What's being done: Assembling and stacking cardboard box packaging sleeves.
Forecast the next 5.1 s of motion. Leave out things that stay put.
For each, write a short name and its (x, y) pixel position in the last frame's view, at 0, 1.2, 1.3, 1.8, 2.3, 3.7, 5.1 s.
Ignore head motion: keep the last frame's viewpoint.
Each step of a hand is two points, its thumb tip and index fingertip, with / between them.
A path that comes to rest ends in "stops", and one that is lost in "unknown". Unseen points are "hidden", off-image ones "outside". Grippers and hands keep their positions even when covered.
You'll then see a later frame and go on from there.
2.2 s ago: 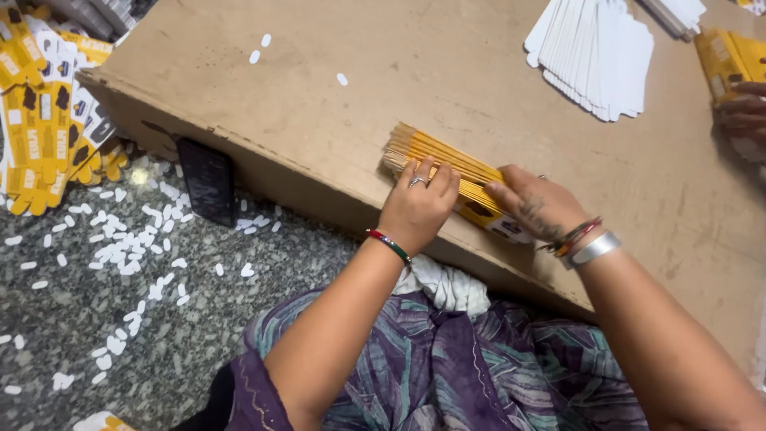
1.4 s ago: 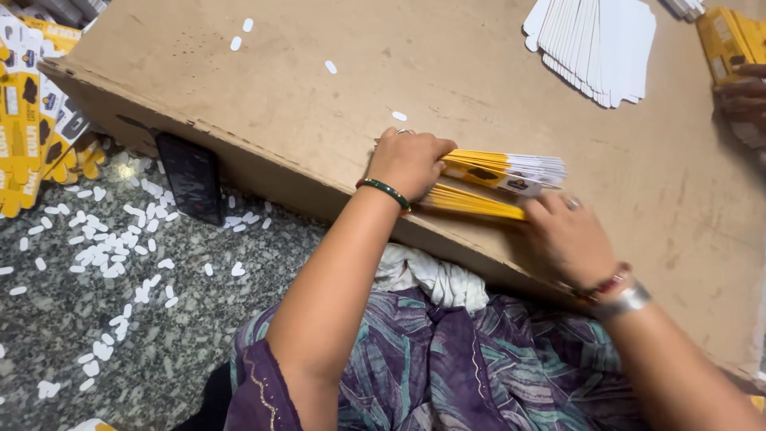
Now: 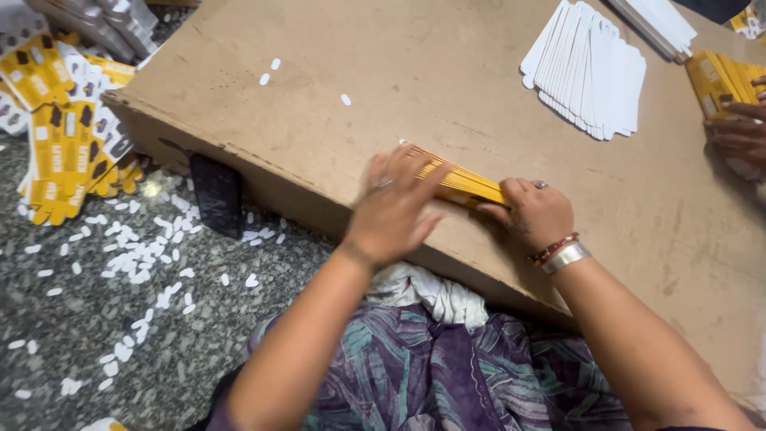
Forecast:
stack of folded yellow sleeves: (467, 188) (481, 213) (481, 206) (477, 209) (478, 205) (480, 188) (489, 191)
small bundle of yellow sleeves: hidden hidden hidden (223, 346) (98, 344) hidden hidden
left hand: (441, 214)/(444, 166) (278, 398)/(276, 399) (281, 392)/(274, 392) (234, 372)/(197, 360) (110, 354)/(116, 337) (464, 222)/(485, 149) (463, 229)/(482, 143)
right hand: (481, 209)/(507, 197) (498, 239)/(532, 237) (498, 239)/(533, 238) (495, 239)/(529, 240) (499, 236)/(532, 234) (489, 235)/(511, 169) (495, 239)/(523, 192)

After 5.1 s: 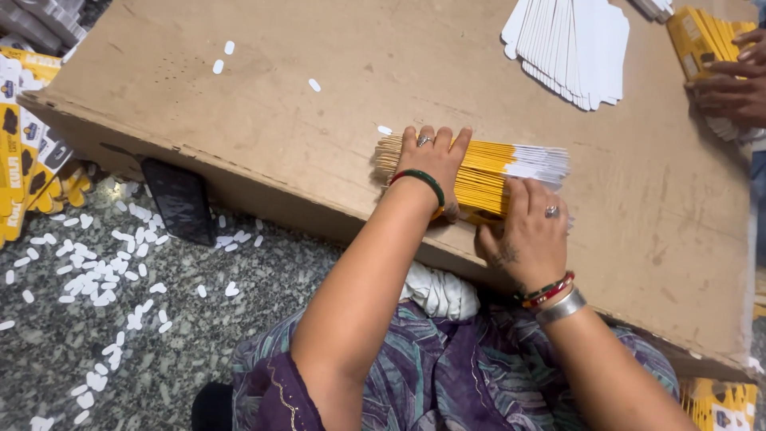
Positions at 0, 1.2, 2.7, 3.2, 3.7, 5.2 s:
stack of white carton blanks: (569, 46) (569, 46) (569, 46) (569, 46) (569, 46) (535, 7)
left hand: (451, 219)/(466, 126) (465, 217)/(458, 163) outside unknown
right hand: (484, 228)/(511, 177) (482, 217)/(510, 164) (529, 351)/(524, 331) (582, 274)/(577, 259) (575, 253)/(577, 230) (496, 5)/outside

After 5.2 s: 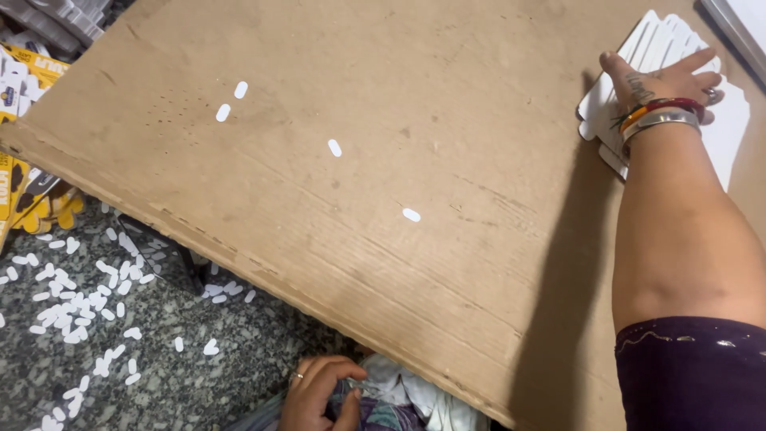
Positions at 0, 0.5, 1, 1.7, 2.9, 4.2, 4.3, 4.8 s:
stack of white carton blanks: (664, 90) hidden hidden (660, 248) (707, 275) (688, 238) (692, 246) (689, 236)
left hand: (352, 390)/(358, 375) (365, 388)/(362, 377) (371, 389)/(365, 375) (420, 389)/(424, 353) (618, 241)/(628, 199) (564, 240)/(623, 213) (557, 238)/(618, 215) (558, 226)/(614, 207)

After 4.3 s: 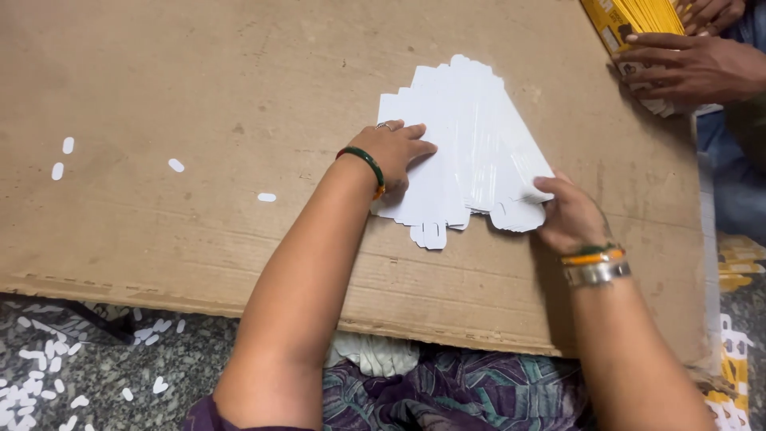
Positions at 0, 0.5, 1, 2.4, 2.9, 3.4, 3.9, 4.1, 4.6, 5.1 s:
stack of white carton blanks: (461, 150) (454, 143) (465, 140) (415, 183) stops
yellow and white carton sleeve: hidden hidden hidden (372, 215) (297, 302) (274, 316) (260, 368) (258, 349) (273, 350) hidden
yellow and white carton sleeve: hidden hidden hidden (153, 394) (153, 394) (153, 394) (153, 394) (240, 330) outside outside
left hand: (390, 185)/(434, 145) (391, 175)/(431, 140) (430, 201)/(421, 161) (291, 285)/(331, 239) (284, 306)/(324, 248) (251, 311)/(300, 257) (218, 355)/(270, 317) (217, 324)/(254, 284) (226, 309)/(261, 269) (200, 346)/(247, 279)
right hand: (535, 178)/(526, 162) (475, 191)/(502, 167) (534, 155)/(559, 125) (406, 251)/(392, 229) (341, 332)/(327, 316) (328, 365)/(296, 345) (325, 374)/(326, 358) (334, 293)/(342, 243) (330, 333)/(294, 302) (282, 366)/(240, 346)

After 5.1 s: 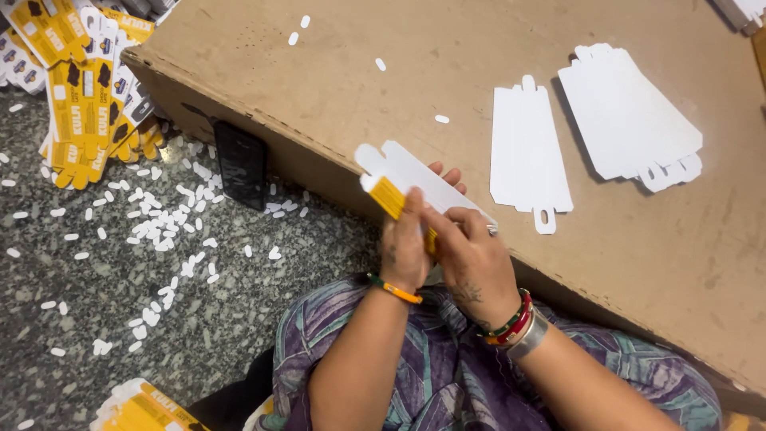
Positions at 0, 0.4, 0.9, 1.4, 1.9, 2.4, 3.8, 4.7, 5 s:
yellow and white carton sleeve: (425, 198) (406, 208) (421, 227) (416, 233) hidden hidden hidden hidden hidden
yellow and white carton sleeve: (528, 150) (528, 150) (526, 146) (430, 200) (428, 199) (408, 207) (435, 221) hidden hidden
yellow and white carton sleeve: hidden hidden hidden hidden hidden hidden (556, 118) (440, 202) (443, 199)
left hand: (414, 192)/(435, 167) (385, 189)/(419, 185) (395, 187)/(416, 192) (393, 183)/(415, 184) (410, 188)/(416, 166) (391, 185)/(417, 177) (427, 179)/(437, 192) (426, 182)/(435, 167) (423, 191)/(428, 162)
right hand: (445, 243)/(431, 210) (452, 247)/(446, 222) (488, 174)/(527, 145) (478, 224)/(461, 197) (443, 234)/(440, 210) (445, 248)/(434, 221) (588, 156)/(581, 147) (469, 228)/(478, 197) (493, 223)/(492, 213)

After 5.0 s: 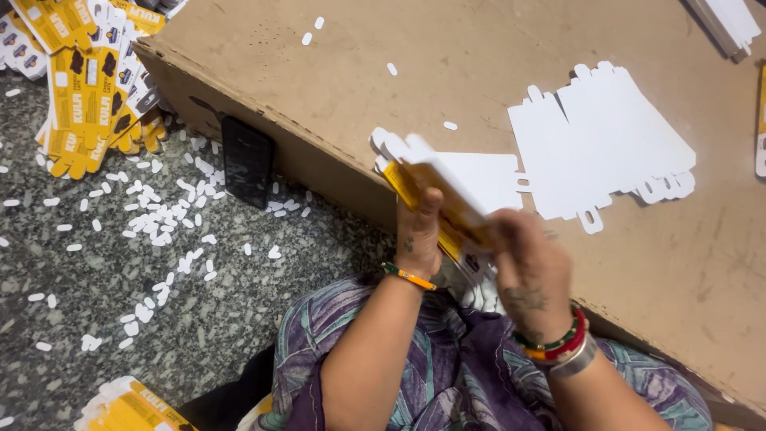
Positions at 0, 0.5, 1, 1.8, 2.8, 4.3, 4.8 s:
yellow and white carton sleeve: (449, 204) (442, 204) (414, 214) (395, 222) (405, 236) (407, 236) (408, 222)
yellow and white carton sleeve: (476, 177) (476, 177) (476, 177) (447, 184) (415, 205) hidden hidden
yellow and white carton sleeve: (557, 158) (557, 158) (557, 158) (557, 158) (557, 158) (431, 225) (457, 197)
left hand: (430, 195)/(434, 167) (426, 186)/(447, 169) (421, 189)/(428, 193) (364, 176)/(386, 192) (423, 200)/(406, 163) (419, 194)/(415, 177) (418, 195)/(399, 167)
right hand: (497, 228)/(496, 219) (460, 235)/(498, 193) (454, 260)/(451, 236) (475, 234)/(453, 193) (460, 239)/(441, 212) (466, 234)/(453, 212) (499, 209)/(492, 198)

